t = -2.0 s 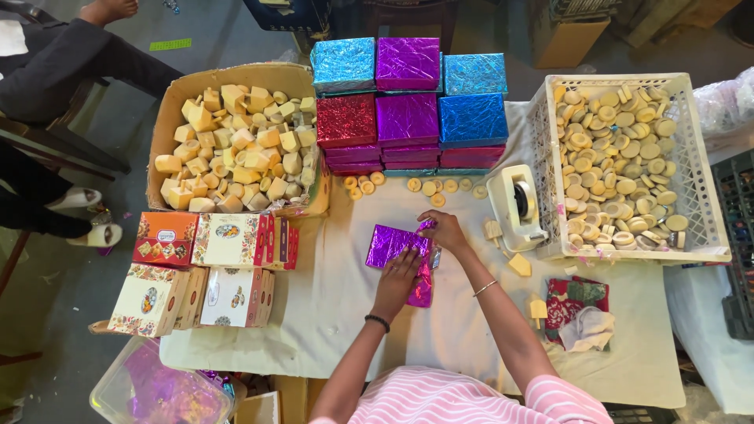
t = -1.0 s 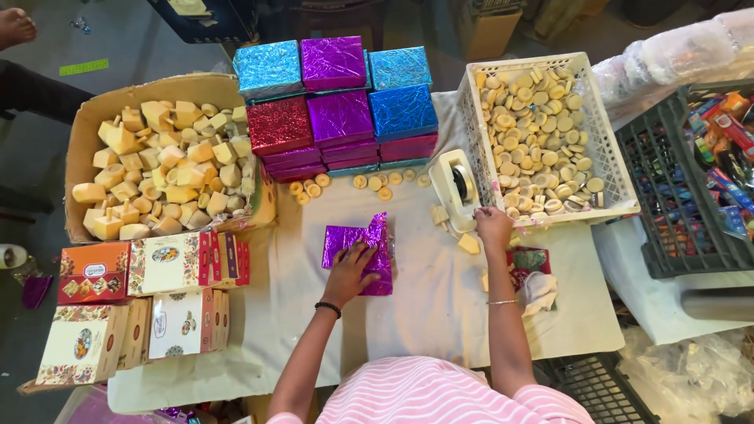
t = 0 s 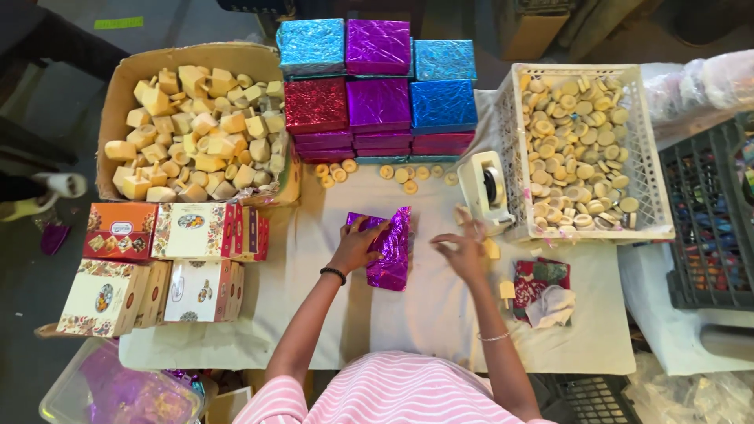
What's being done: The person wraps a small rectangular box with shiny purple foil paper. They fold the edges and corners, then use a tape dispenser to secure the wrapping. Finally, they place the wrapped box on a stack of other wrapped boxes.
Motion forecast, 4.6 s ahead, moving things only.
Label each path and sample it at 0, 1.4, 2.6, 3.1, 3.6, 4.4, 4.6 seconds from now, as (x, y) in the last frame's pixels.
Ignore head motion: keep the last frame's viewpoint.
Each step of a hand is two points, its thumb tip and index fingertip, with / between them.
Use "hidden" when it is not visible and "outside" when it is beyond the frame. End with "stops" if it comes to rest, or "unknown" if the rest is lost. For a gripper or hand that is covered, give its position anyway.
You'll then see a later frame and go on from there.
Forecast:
small box wrapped in purple foil: (381, 246) (388, 247) (386, 245) (388, 246) (389, 240) (392, 235) (403, 243)
left hand: (382, 259)/(389, 221) (385, 264)/(395, 237) (379, 264)/(398, 225) (381, 262)/(400, 225) (379, 223)/(367, 201) (371, 262)/(374, 211) (399, 283)/(388, 228)
right hand: (433, 248)/(434, 240) (392, 244)/(390, 237) (390, 238)/(401, 225) (387, 232)/(407, 206) (409, 221)/(431, 204) (446, 267)/(448, 238) (419, 267)/(423, 240)

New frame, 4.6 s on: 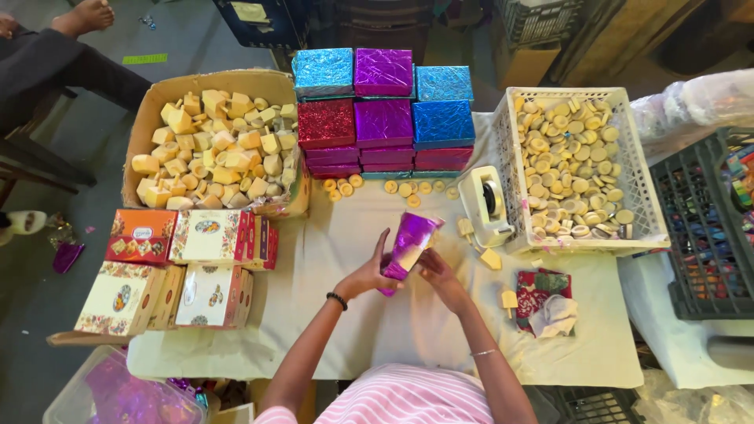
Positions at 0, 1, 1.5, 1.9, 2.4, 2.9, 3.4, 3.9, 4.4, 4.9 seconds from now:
small box wrapped in purple foil: (405, 251) (410, 258) (412, 260) (408, 257) (390, 243) (384, 242) stops
left hand: (401, 287)/(390, 237) (383, 244)/(399, 236) (373, 241)/(385, 223) (384, 252)/(383, 242) (363, 272)/(361, 264) (365, 283)/(373, 273) (370, 260)/(378, 260) (380, 255)/(382, 251) (362, 248)/(363, 243) (369, 267)/(373, 255)
right hand: (421, 274)/(424, 249) (431, 261)/(419, 257) (428, 263)/(419, 255) (421, 259)/(418, 250) (396, 239)/(396, 237) (384, 271)/(396, 228) (388, 279)/(388, 234) (380, 267)/(392, 232) stops

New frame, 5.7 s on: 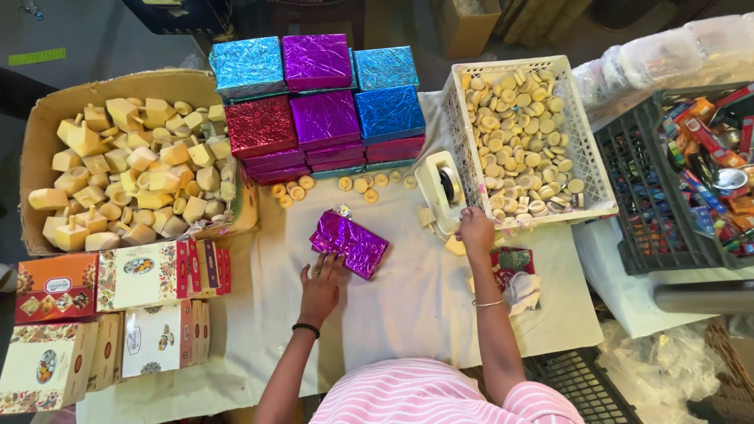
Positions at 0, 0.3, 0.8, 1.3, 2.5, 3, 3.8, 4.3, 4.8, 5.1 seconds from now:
left hand: (332, 285)/(341, 254) (331, 286)/(340, 256) (338, 281)/(344, 252) (339, 278)/(346, 250) (347, 279)/(351, 259) (351, 280)/(352, 261) (346, 281)/(352, 249) stops
right hand: (464, 209)/(461, 211) (465, 214)/(462, 215) (467, 231)/(468, 229) (407, 250)/(411, 243) (346, 251)/(355, 221) (356, 242)/(371, 213) (357, 261)/(359, 221) (352, 260)/(359, 220) (354, 260)/(355, 255) (360, 248)/(364, 242)

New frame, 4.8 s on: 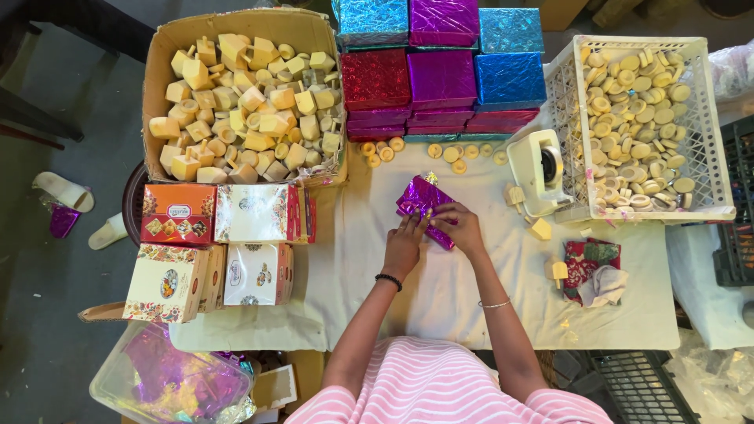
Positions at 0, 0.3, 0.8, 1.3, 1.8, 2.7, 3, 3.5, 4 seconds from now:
small box wrapped in purple foil: (429, 212) (431, 212) (431, 212) (433, 210) (436, 210) (446, 234) (449, 237) (459, 236) (464, 237)
left hand: (413, 243)/(425, 215) (411, 241)/(424, 221) (413, 242)/(428, 223) (413, 241)/(430, 221) (415, 241)/(416, 218) (430, 248)/(424, 223) (448, 252)/(441, 219) (463, 249)/(471, 234) (460, 248)/(463, 227)
right hand: (432, 223)/(432, 218) (438, 212)/(443, 206) (429, 216)/(433, 208) (435, 213)/(454, 197) (434, 193)/(439, 176) (487, 247)/(493, 199) (474, 226)/(470, 206) (479, 227)/(479, 221) (484, 222)/(482, 219)

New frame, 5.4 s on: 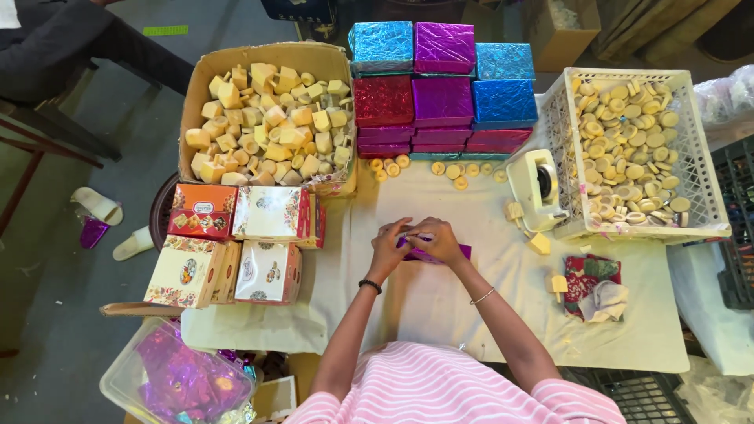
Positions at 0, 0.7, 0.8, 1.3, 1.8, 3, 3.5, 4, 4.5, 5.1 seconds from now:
left hand: (410, 241)/(406, 218) (409, 248)/(413, 244) (409, 247)/(412, 244) (409, 249)/(410, 247) (407, 251)/(413, 247) (410, 255)/(412, 247) (409, 252)/(410, 248) stops
right hand: (410, 240)/(409, 234) (421, 220)/(414, 224) (421, 221)/(414, 224) (421, 221)/(415, 226) (422, 220)/(414, 225) (477, 210)/(470, 209) (546, 214)/(545, 216) (541, 229)/(543, 232) (421, 234)/(428, 205) (418, 241)/(426, 210)

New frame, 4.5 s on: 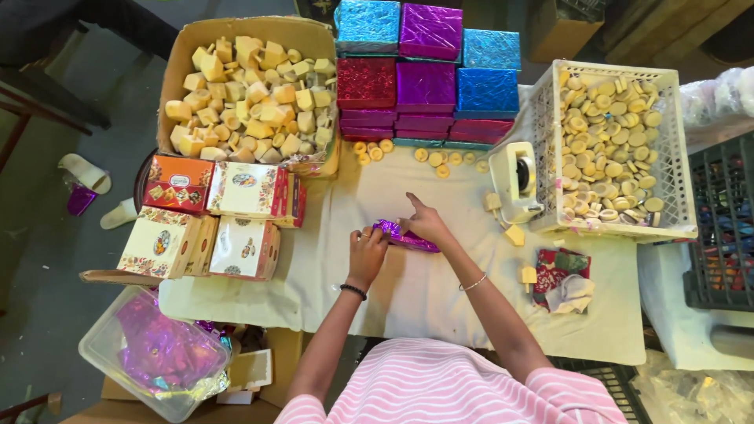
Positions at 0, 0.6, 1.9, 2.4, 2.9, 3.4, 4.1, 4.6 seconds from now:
left hand: (386, 242)/(386, 240) (383, 242)/(384, 240) (412, 243)/(412, 234) (398, 247)/(397, 224) (400, 236)/(400, 220) (396, 230)/(399, 220) (425, 267)/(427, 247) (420, 264)/(426, 236)
right hand: (399, 221)/(409, 193) (397, 229)/(406, 198) (413, 258)/(415, 237) (422, 246)/(422, 222) (420, 237)/(423, 221) (425, 227)/(423, 220) (429, 229)/(427, 220) (436, 228)/(441, 225)

